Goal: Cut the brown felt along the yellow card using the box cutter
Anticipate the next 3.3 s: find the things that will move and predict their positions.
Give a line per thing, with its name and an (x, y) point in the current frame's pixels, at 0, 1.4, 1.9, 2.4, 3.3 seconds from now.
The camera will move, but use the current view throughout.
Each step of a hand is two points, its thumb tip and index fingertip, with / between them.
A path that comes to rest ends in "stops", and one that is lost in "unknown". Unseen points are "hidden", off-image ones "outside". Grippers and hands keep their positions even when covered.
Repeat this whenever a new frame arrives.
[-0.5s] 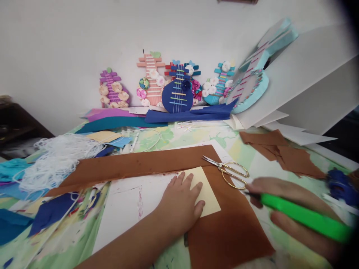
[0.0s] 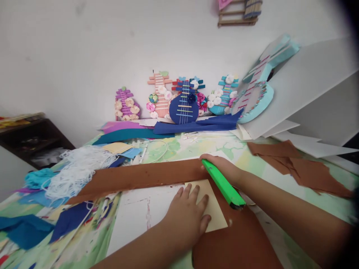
green box cutter: (223, 184) (223, 198) (228, 204) (268, 217) (255, 210)
left hand: (211, 216)/(208, 196) (212, 214)/(208, 193) (209, 203)/(203, 197) (184, 164)/(183, 161) (179, 159)/(178, 156)
right hand: (204, 162)/(198, 161) (205, 172)/(203, 177) (217, 173)/(213, 172) (280, 198)/(251, 184) (255, 190)/(245, 180)

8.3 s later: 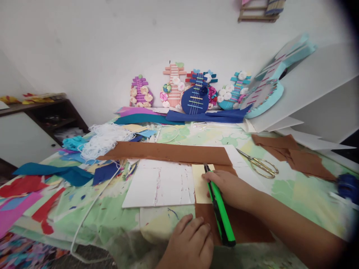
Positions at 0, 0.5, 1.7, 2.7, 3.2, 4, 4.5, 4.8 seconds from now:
green box cutter: (220, 207) (221, 208) (222, 207) (238, 199) (250, 153) (231, 148) (225, 149) (225, 150)
yellow card: (203, 184) (202, 184) (203, 184) (209, 183) (213, 185) (213, 182) stops
left hand: (210, 240)/(212, 238) (209, 237)/(212, 236) (215, 245)/(214, 238) (201, 195)/(198, 196) (208, 198)/(206, 188) (205, 179)/(207, 181) (206, 180)/(207, 182) (207, 182)/(207, 182)
right hand: (213, 189)/(205, 183) (213, 190)/(206, 184) (212, 189)/(208, 185) (219, 182)/(219, 171) (221, 153)/(217, 152) (209, 152)/(209, 149) (201, 158)/(200, 154) (201, 159)/(199, 156)

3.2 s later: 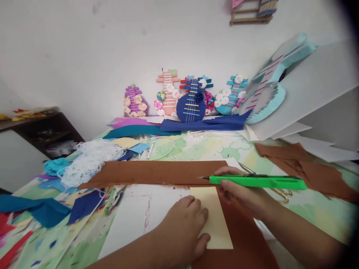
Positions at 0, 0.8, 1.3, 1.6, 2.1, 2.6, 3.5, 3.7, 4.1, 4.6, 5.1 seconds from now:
green box cutter: (257, 182) (232, 171) (225, 170) (226, 170) (222, 170) (220, 171) (221, 170) (221, 172) (221, 170) (224, 167) (225, 170)
yellow card: (213, 217) (213, 209) stops
left hand: (208, 238)/(205, 223) (203, 211)/(206, 212) (204, 212)/(206, 214) (206, 213)/(206, 213) (204, 210)/(205, 213) (204, 211)/(204, 212) (206, 215)/(206, 212) (211, 223)/(207, 212) (218, 240)/(209, 213) (208, 215)/(206, 211) (206, 215)/(212, 206)
right hand: (220, 180)/(215, 176) (206, 175)/(206, 170) (198, 181)/(197, 175) (198, 182)/(196, 177) (196, 183)/(194, 178) (195, 184)/(193, 179) (198, 184)/(196, 180) (198, 185)/(196, 182) (199, 186)/(197, 182) (200, 182)/(201, 177) (200, 184)/(202, 180)

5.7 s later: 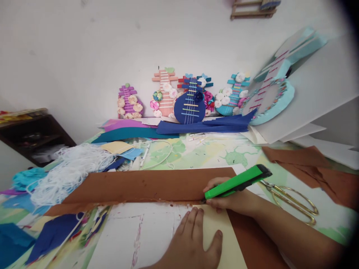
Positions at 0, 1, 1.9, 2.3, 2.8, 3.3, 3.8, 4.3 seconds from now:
left hand: (209, 240)/(216, 228) (205, 237)/(210, 221) (203, 237)/(210, 224) (205, 238)/(213, 224) (201, 237)/(207, 221) (203, 239)/(212, 225) (205, 238)/(214, 224) (204, 241)/(219, 229)
right hand: (207, 202)/(205, 193) (209, 202)/(208, 195) (209, 203)/(209, 197) (209, 203)/(210, 197) (209, 203)/(210, 196) (212, 199)/(213, 193) stops

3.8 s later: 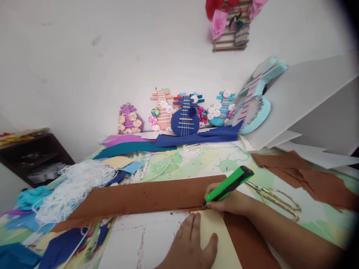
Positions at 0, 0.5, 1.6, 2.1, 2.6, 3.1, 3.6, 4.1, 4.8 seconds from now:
green box cutter: (228, 185) (229, 184) (227, 183) (229, 184) (231, 183) (233, 182) (235, 179) (236, 180) (244, 175)
left hand: (204, 244)/(211, 229) (203, 247)/(216, 233) (204, 254)/(218, 234) (206, 257)/(220, 234) outside/(218, 232) (202, 253)/(217, 233) (199, 249)/(216, 232) (200, 249)/(216, 233) outside/(214, 236)
right hand: (207, 206)/(207, 202) (208, 206)/(208, 200) (210, 207)/(209, 199) (212, 206)/(210, 200) (215, 207)/(213, 198) (218, 206)/(215, 200) (220, 204)/(219, 199) (221, 204)/(222, 198) (225, 197)/(236, 196)

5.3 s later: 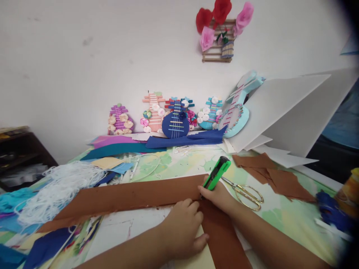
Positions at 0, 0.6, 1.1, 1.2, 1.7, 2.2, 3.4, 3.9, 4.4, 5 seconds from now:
green box cutter: (216, 175) (219, 178) (214, 184) (217, 181) (211, 181) (214, 176) (212, 179) stops
left hand: (207, 237)/(199, 224) (203, 240)/(198, 220) (203, 240)/(199, 222) (203, 238)/(200, 221) (201, 232)/(201, 216) (205, 236)/(203, 211) (202, 234)/(201, 207) (204, 237)/(203, 209) stops
right hand: (198, 186)/(204, 190) (199, 189)/(207, 191) (196, 194)/(205, 194) (198, 192)/(206, 193) (197, 193)/(206, 194) (199, 190)/(206, 193) (197, 194)/(206, 196) (196, 197)/(206, 197) (197, 195)/(206, 196) (199, 194)/(207, 196)

